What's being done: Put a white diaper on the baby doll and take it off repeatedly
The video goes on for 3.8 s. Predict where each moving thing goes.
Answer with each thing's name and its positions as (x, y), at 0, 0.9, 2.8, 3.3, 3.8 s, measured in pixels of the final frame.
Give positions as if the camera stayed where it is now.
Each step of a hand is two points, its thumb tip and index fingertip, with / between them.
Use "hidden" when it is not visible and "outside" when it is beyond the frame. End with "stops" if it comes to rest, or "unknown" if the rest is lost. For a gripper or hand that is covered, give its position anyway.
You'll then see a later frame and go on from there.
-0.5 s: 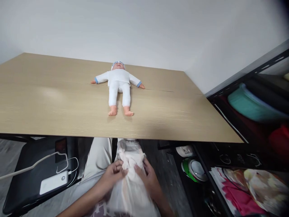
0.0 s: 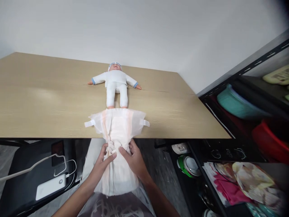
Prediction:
baby doll in white outfit: (116, 83) (116, 83) (115, 75) (115, 79) (115, 85)
white disposable diaper: (117, 148) (116, 146) hidden (116, 101) (116, 101)
right hand: (119, 146)/(121, 139) (109, 134)/(110, 121) unknown

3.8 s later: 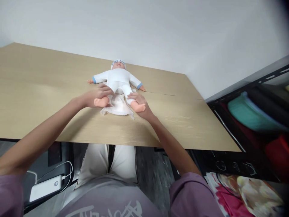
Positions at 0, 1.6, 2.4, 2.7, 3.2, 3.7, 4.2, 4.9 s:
baby doll in white outfit: (119, 86) (119, 85) (119, 94) stops
white disposable diaper: (118, 104) (122, 92) (119, 97) (119, 97) (120, 100) (120, 99) (119, 100) (119, 97)
left hand: (112, 106)/(116, 99) (114, 84)/(111, 87) (109, 84)/(108, 86) (114, 80)/(114, 80) (132, 96)/(129, 89) (131, 99)/(129, 89) (129, 98)/(129, 90) (119, 89)/(119, 79)
right hand: (132, 104)/(128, 100) (132, 89)/(131, 93) (132, 88)/(134, 91) (136, 98)/(138, 100) (135, 100)/(138, 100) (138, 98)/(140, 104) (127, 89)/(130, 94) (130, 98)/(124, 91)

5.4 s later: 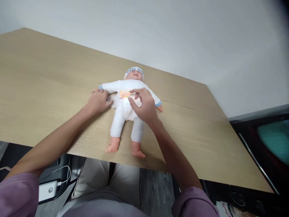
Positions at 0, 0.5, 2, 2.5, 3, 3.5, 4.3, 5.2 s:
left hand: (112, 100)/(108, 97) (114, 94)/(107, 98) (129, 125)/(127, 124) (129, 116)/(121, 110) (128, 115)/(119, 116) (128, 116)/(121, 115) (127, 115)/(119, 108) (128, 114)/(123, 113)
right hand: (131, 98)/(130, 93) (121, 100)/(123, 87) (134, 126)/(134, 125) (131, 117)/(131, 117) (131, 119)/(130, 118) (129, 122)/(132, 118) (136, 115)/(137, 117) (135, 117)/(135, 118)

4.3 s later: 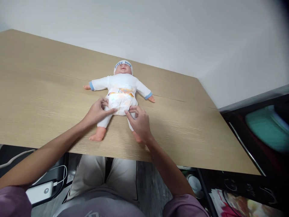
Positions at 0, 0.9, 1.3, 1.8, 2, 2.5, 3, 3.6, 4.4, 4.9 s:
baby doll in white outfit: (121, 95) (121, 95) (121, 95) (121, 95) (121, 95) (123, 96) (131, 188) (111, 214) outside outside
white disposable diaper: (121, 102) (121, 102) (121, 102) (121, 102) (122, 102) (122, 102) (143, 209) outside outside outside
left hand: (118, 110)/(110, 104) (118, 109)/(115, 109) (116, 104)/(115, 105) (114, 104)/(111, 106) (108, 99)/(105, 101) (109, 88)/(106, 81) (97, 177)/(96, 157) outside/(78, 207) outside/(122, 211) outside
right hand: (126, 110)/(128, 111) (125, 111)/(126, 113) (126, 111)/(128, 113) (126, 115)/(127, 110) (138, 110)/(139, 103) (139, 91)/(141, 87) (152, 145)/(148, 132) (122, 174)/(114, 164) (128, 172)/(125, 174) (113, 199)/(110, 195)

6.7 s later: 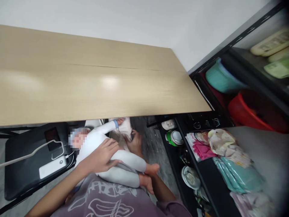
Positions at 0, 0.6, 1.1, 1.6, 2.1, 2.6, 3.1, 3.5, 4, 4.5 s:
baby doll in white outfit: (104, 157) (102, 152) (103, 150) (103, 153) (103, 158) (98, 162) (104, 167) (114, 147) (107, 117) (106, 108)
white disposable diaper: (123, 133) (120, 137) (122, 137) (125, 137) (128, 143) stops
left hand: (121, 160)/(122, 152) (123, 160)/(124, 152) (123, 160)/(123, 152) (123, 160)/(123, 152) (123, 163)/(124, 154) (119, 172)/(120, 167) (82, 189)/(82, 183) (89, 131)/(84, 118) (89, 107)/(88, 102) (85, 100)/(78, 97)
right hand: (126, 134)/(132, 131) (116, 128)/(115, 122) unknown

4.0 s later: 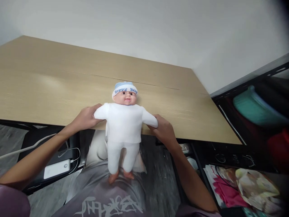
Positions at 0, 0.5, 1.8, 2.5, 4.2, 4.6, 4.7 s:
baby doll in white outfit: (124, 133) (122, 122) (125, 80) (125, 78) (124, 76) stops
white disposable diaper: (139, 163) (139, 163) (139, 163) (139, 163) (122, 153) (121, 149) (121, 149)
left hand: (106, 117)/(105, 112) (102, 109)/(96, 104) (112, 74)/(105, 70) (106, 75)/(101, 69) unknown
right hand: (147, 121)/(150, 121) (144, 115)/(147, 112) (139, 78)/(145, 78) (144, 81)/(146, 76) (130, 156)/(133, 153) (126, 144)/(129, 141) (133, 140)/(136, 137)

